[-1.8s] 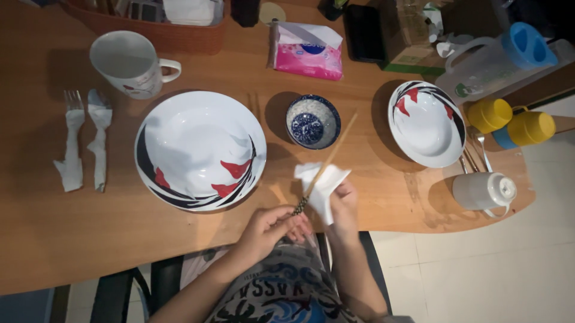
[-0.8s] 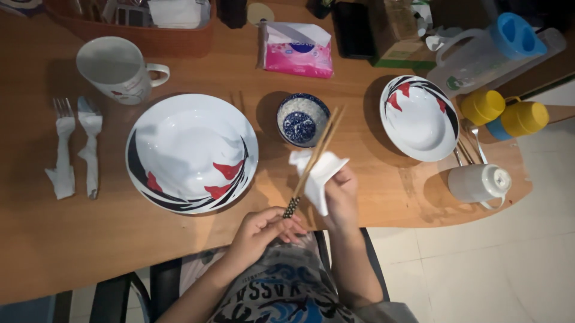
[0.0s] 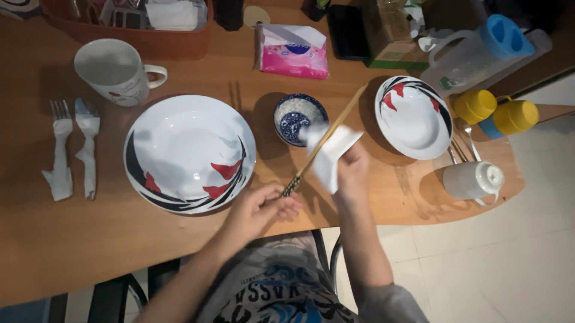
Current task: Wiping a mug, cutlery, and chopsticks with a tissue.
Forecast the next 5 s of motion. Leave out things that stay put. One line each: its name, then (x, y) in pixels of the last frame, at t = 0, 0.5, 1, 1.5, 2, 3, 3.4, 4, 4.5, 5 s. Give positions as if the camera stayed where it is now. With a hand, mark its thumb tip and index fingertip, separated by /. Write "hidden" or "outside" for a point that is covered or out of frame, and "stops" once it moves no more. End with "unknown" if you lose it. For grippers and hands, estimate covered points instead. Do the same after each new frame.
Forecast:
pair of wooden chopsticks: (322, 144) (306, 106) (330, 144) (308, 138) (290, 122) (293, 132) (305, 133) (315, 130) (315, 127) (305, 126)
white tissue: (331, 151) (296, 160) (351, 138) (315, 150) (291, 152) (298, 154) (313, 152) (330, 140) (321, 147) (311, 142)
left hand: (286, 199)/(294, 196) (283, 182)/(288, 178) (290, 198)/(294, 198) (285, 192)/(288, 189) (276, 184)/(281, 179) (283, 194)/(285, 191) (285, 195)/(282, 195) (283, 190)/(295, 194) (282, 190)/(293, 189) (284, 191)/(289, 189)
right hand: (325, 148)/(326, 132) (294, 164)/(293, 150) (347, 133)/(346, 120) (315, 155)/(314, 140) (293, 159)/(291, 146) (305, 156)/(304, 140) (313, 158)/(310, 140) (331, 144)/(332, 121) (319, 153)/(317, 137) (313, 148)/(307, 138)

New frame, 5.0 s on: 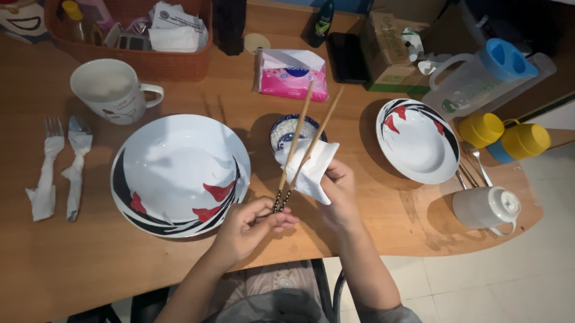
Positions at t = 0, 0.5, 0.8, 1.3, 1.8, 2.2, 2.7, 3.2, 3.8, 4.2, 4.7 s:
pair of wooden chopsticks: (302, 149) (291, 141) (308, 149) (283, 133) (329, 169) (264, 128) (320, 168) (307, 154) (291, 139) (287, 150) (256, 126)
white tissue: (308, 165) (295, 173) (309, 173) (289, 178) (359, 154) (276, 181) (334, 161) (388, 142) (272, 188) (300, 173) (267, 168)
left hand: (281, 217)/(286, 214) (274, 210)/(286, 211) (280, 216)/(287, 216) (271, 208)/(284, 209) (287, 227)/(295, 231) (266, 206)/(275, 207) (286, 226)/(294, 231) (282, 224)/(287, 232) (275, 216)/(282, 214) (277, 216)/(283, 215) (265, 202)/(273, 202)
right hand: (311, 172)/(305, 161) (297, 177)/(287, 168) (312, 170)/(303, 160) (288, 183)/(282, 169) (356, 150)/(354, 138) (278, 186)/(273, 171) (328, 163)/(324, 150) (409, 137)/(406, 120) (284, 195)/(278, 185) (324, 162)/(315, 150) (302, 183)/(278, 160)

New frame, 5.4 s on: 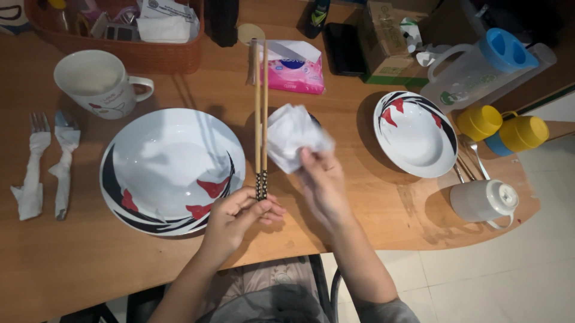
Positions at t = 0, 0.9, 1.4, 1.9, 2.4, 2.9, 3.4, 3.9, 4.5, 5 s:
pair of wooden chopsticks: (261, 121) (261, 121) (272, 130) (302, 169) (262, 142) (297, 159) (280, 161) (265, 150) (308, 173) (264, 149)
white tissue: (295, 136) (276, 171) (264, 184) (305, 154) (256, 187) (295, 166) (278, 168) (265, 184) (324, 149) (265, 185)
left hand: (263, 202)/(270, 200) (263, 203)/(272, 200) (260, 207)/(269, 194) (280, 234)/(285, 236) (259, 218)/(262, 201) (273, 228)/(275, 217) (270, 236)/(273, 228) (262, 226)/(272, 215) (276, 242)/(286, 239) (266, 231)/(276, 225)
right hand: (304, 157)/(296, 146) (309, 150)/(282, 157) (276, 191)/(269, 179) (312, 160)/(308, 151) (271, 189)/(264, 176) (306, 171)/(303, 156) (292, 171)/(289, 158) (278, 185)/(273, 173) (329, 156)/(326, 145) (278, 187)/(270, 169)

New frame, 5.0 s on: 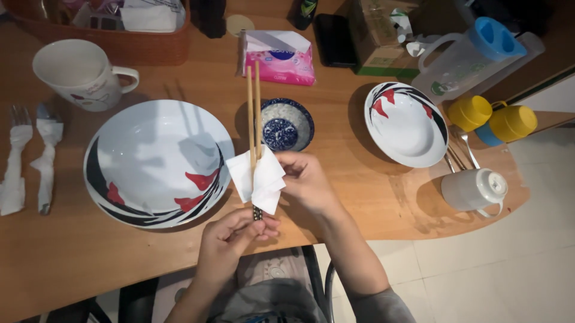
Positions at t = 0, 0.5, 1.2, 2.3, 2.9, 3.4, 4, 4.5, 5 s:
pair of wooden chopsticks: (256, 142) (307, 172) (275, 150) (234, 149) (265, 145) (305, 172) (270, 158) (299, 180) (253, 151)
white tissue: (258, 178) (321, 136) (274, 171) (249, 207) (258, 193) (319, 144) (274, 190) (315, 145) (260, 196)
left hand: (259, 224)/(269, 218) (282, 239)/(291, 235) (267, 226)/(275, 218) (244, 229)/(245, 214) (250, 225)/(252, 214) (273, 239)/(275, 234) (268, 236)/(264, 229) (277, 250)/(274, 245) (256, 227)/(267, 223)
right hand: (270, 179)/(262, 162) (325, 140)/(321, 128) (288, 174)/(281, 157) (270, 199)/(251, 181) (275, 190)/(262, 171) (328, 151)/(324, 135) (288, 189)/(274, 168) (320, 147)/(315, 125) (270, 195)/(257, 177)

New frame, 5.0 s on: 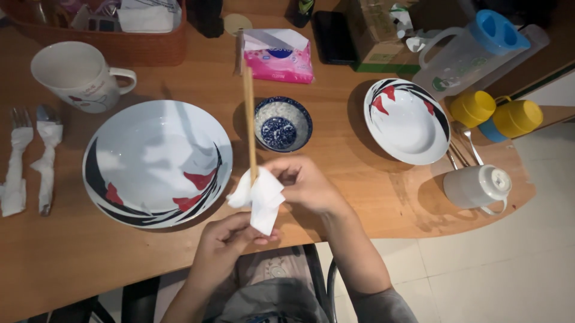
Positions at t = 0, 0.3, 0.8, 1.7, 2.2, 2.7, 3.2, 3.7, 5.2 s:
pair of wooden chopsticks: (252, 151) (292, 169) (279, 158) (273, 155) (244, 143) (299, 171) (259, 154) (293, 153) (237, 143)
white tissue: (260, 196) (298, 162) (281, 180) (272, 179) (251, 201) (310, 154) (263, 192) (295, 162) (263, 233)
left hand: (256, 227)/(267, 224) (270, 239)/(283, 240) (266, 234)/(277, 230) (263, 228)/(271, 220) (250, 224)/(259, 211) (275, 237)/(277, 233) (263, 227)/(272, 221) (267, 228)/(273, 223) (252, 226)/(251, 217)
right hand: (270, 195)/(257, 177) (306, 164)/(299, 141) (292, 179)/(283, 157) (286, 178)/(278, 159) (264, 203)/(251, 182) (314, 157)/(310, 139) (275, 189)/(265, 173) (303, 163)/(296, 147) (262, 184)/(252, 174)

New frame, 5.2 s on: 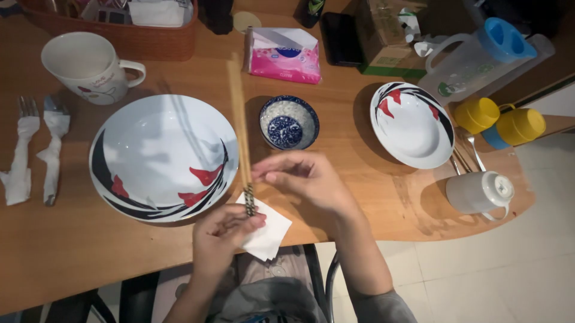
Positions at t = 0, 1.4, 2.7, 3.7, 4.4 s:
pair of wooden chopsticks: (243, 139) (254, 129) (252, 134) (232, 129) (303, 164)
white tissue: (266, 230) (247, 189) (251, 175) (240, 192) (309, 139)
left hand: (255, 222)/(254, 213) (254, 223)/(254, 211) (259, 220)/(259, 211) (249, 222)/(247, 205) (273, 236)/(276, 230)
right hand: (268, 181)/(258, 170) (270, 184)/(260, 171) (267, 172)/(260, 152) (265, 197)/(252, 183) (317, 153)/(313, 139)

